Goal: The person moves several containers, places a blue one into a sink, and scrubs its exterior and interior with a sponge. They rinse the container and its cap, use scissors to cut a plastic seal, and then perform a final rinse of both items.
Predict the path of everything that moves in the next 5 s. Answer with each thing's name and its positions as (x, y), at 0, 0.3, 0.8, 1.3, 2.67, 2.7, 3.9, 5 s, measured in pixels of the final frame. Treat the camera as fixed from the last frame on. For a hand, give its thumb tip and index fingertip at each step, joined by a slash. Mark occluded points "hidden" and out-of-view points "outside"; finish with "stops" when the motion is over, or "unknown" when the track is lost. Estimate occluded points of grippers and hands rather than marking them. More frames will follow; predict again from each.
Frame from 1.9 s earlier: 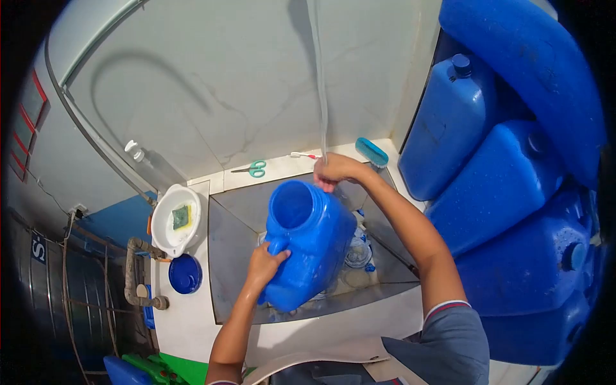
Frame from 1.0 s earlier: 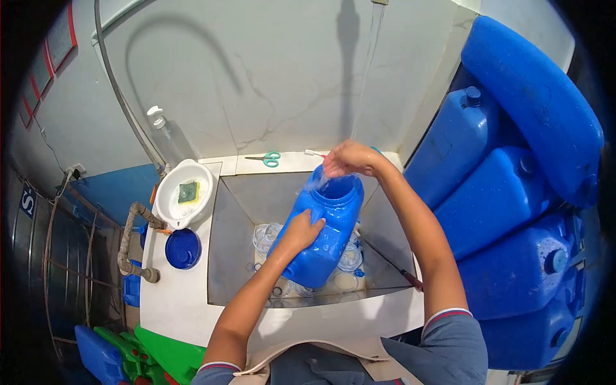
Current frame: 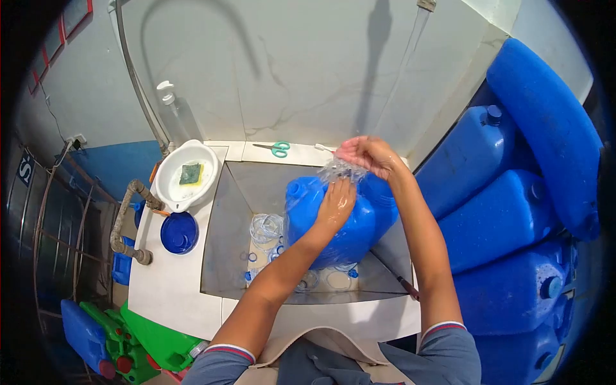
blue wide-mouth water container: (342, 219) (346, 219) (336, 223) (313, 223) (334, 228) (332, 227) (308, 234) (246, 178)
left hand: (351, 193)/(351, 184) (353, 188)/(357, 175) (345, 189)/(335, 182) (300, 209)/(286, 206) (346, 193)/(333, 197) (344, 193)/(331, 198) (228, 241)/(239, 243) (143, 244)/(165, 233)
right hand: (352, 148)/(344, 151) (354, 157)/(345, 160) (358, 158)/(352, 161) (354, 163)/(350, 168) (359, 157)/(356, 163) (359, 156)/(355, 163) (322, 200)/(324, 170) (366, 108)/(375, 107)

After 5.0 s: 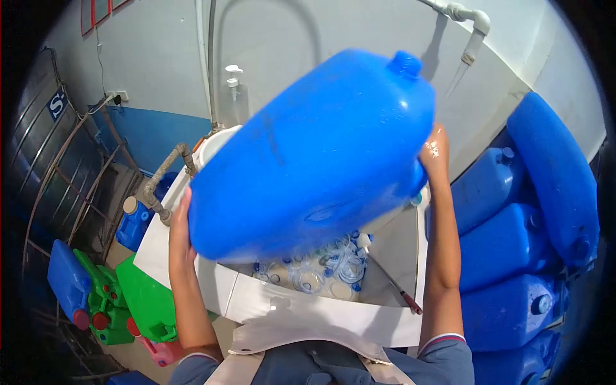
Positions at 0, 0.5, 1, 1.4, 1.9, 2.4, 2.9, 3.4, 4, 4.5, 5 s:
blue wide-mouth water container: (313, 159) (324, 150) (352, 181) (379, 183) (337, 221) (351, 230) (347, 231) (341, 229) (354, 228) (355, 227) (346, 236)
left hand: (194, 192)/(214, 192) (199, 184)/(216, 182) (292, 140)/(278, 122) (452, 179)/(443, 133) (333, 168)/(319, 151) (363, 233)/(358, 219) (359, 235)/(353, 217) (352, 211)/(345, 201) (365, 194)/(364, 193) (371, 197)/(357, 203) (283, 225)/(287, 224)

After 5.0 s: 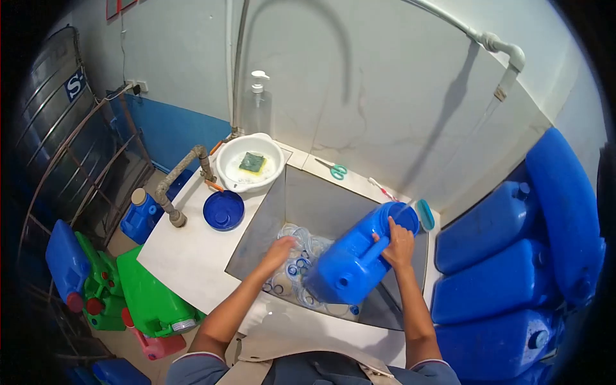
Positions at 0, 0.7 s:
blue wide-mouth water container: (358, 258) (334, 213)
left hand: (296, 240)/(300, 240) (239, 228)/(257, 235)
right hand: (377, 235)/(391, 216) (424, 170)/(434, 159)

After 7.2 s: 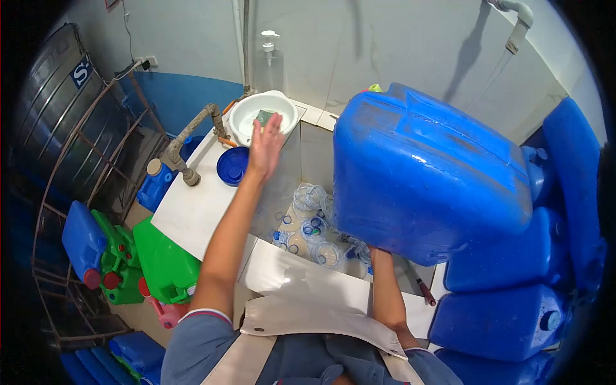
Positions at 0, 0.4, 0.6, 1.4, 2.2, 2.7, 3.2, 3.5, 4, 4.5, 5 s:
blue wide-mouth water container: (428, 173) (397, 182) (383, 194) (388, 237) (386, 241) (387, 234) (385, 229) (385, 229) (386, 231) (383, 257) (383, 257)
small blue screw cap: hidden hidden hidden hidden (418, 177) (404, 178) (358, 192) (360, 189) (363, 197) (358, 235) (361, 231)
left hand: (258, 122)/(277, 117) (279, 170)/(280, 160) (239, 171)/(240, 163) (253, 161)/(253, 154) (421, 177)/(422, 174) (408, 178)/(409, 179) (366, 191)/(353, 192) (372, 193)/(358, 189) (360, 209)/(371, 194) (352, 249)/(362, 237) (359, 250)/(366, 235)
right hand: (379, 216)/(378, 205) (406, 223)/(399, 213) (426, 236)/(421, 225) (399, 239)/(403, 224) (391, 237)/(399, 228) (395, 226)/(402, 220) (393, 214)/(400, 209) (392, 215)/(400, 210) (394, 218)/(400, 213) (402, 232)/(400, 231) (351, 136)/(357, 129)

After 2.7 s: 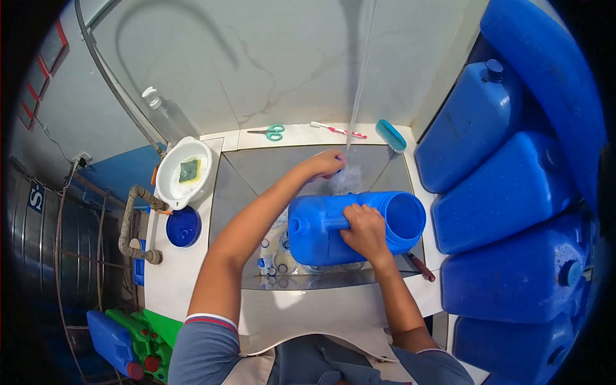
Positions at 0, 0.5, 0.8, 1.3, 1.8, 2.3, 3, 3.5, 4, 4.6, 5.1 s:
blue wide-mouth water container: (352, 228) (348, 223) (348, 223) (350, 225) (358, 253) stops
small blue screw cap: (341, 167) (291, 211) (288, 209) (293, 217) (307, 258) (309, 253) (302, 219) (298, 216) (295, 214) (295, 214) (287, 224)
teal-handled scissors: (269, 132) (269, 132) (269, 132) (269, 132) (269, 132) (269, 132) (336, 169) (361, 193) (330, 209) (331, 213) (341, 215)
left hand: (344, 165)/(347, 164) (296, 208)/(287, 212) (299, 211)/(288, 209) (296, 232)/(300, 212) (306, 275)/(311, 259) (313, 274)/(314, 255) (313, 217)/(311, 216) (335, 154)/(337, 155) (301, 214)/(303, 210) (301, 214)/(302, 210) (285, 218)/(292, 214)
right hand: (346, 227)/(350, 220) (339, 216)/(344, 207) (339, 217)/(344, 209) (342, 220)/(346, 213) (356, 232)/(355, 230) (270, 147)/(274, 136) (328, 160)/(329, 157) (346, 181)/(345, 181) (319, 245)/(314, 246) (320, 249)/(322, 251) (326, 254)/(328, 255)

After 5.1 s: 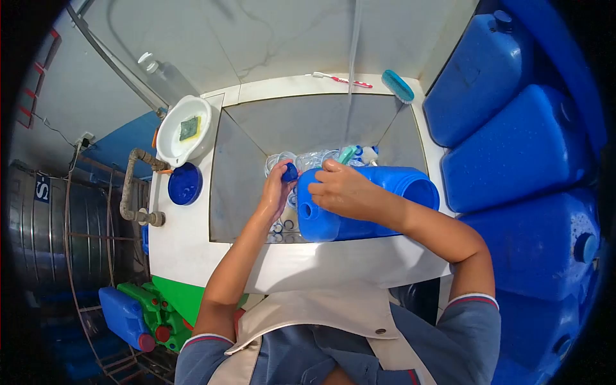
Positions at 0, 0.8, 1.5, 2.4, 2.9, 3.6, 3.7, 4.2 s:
blue wide-mouth water container: (366, 205) (366, 205) (366, 205) (366, 205) (366, 205) (305, 197) (303, 200) (303, 193)
large dark blue round lid: (185, 184) (185, 184) (185, 184) (348, 118) (350, 91) (342, 96) (340, 106) (357, 95)
small blue screw cap: (289, 172) (311, 208) (308, 210) (308, 210) (308, 210) (230, 194) (227, 197) (224, 201)
teal-handled scissors: (343, 159) (305, 78) (304, 83) stops
left hand: (285, 164)/(293, 162) (313, 229)/(314, 217) (268, 206)/(263, 189) (350, 101)/(351, 101) (363, 154)/(360, 137) (280, 203)/(277, 191) (275, 206)/(272, 193) (272, 201)/(264, 193)
right hand: (327, 200)/(329, 201) (287, 93)/(287, 89) (342, 102)/(340, 107) (347, 70)/(341, 77) (359, 120)/(350, 114) (343, 96)/(342, 95) (340, 108)/(340, 105) (353, 130)/(349, 123)

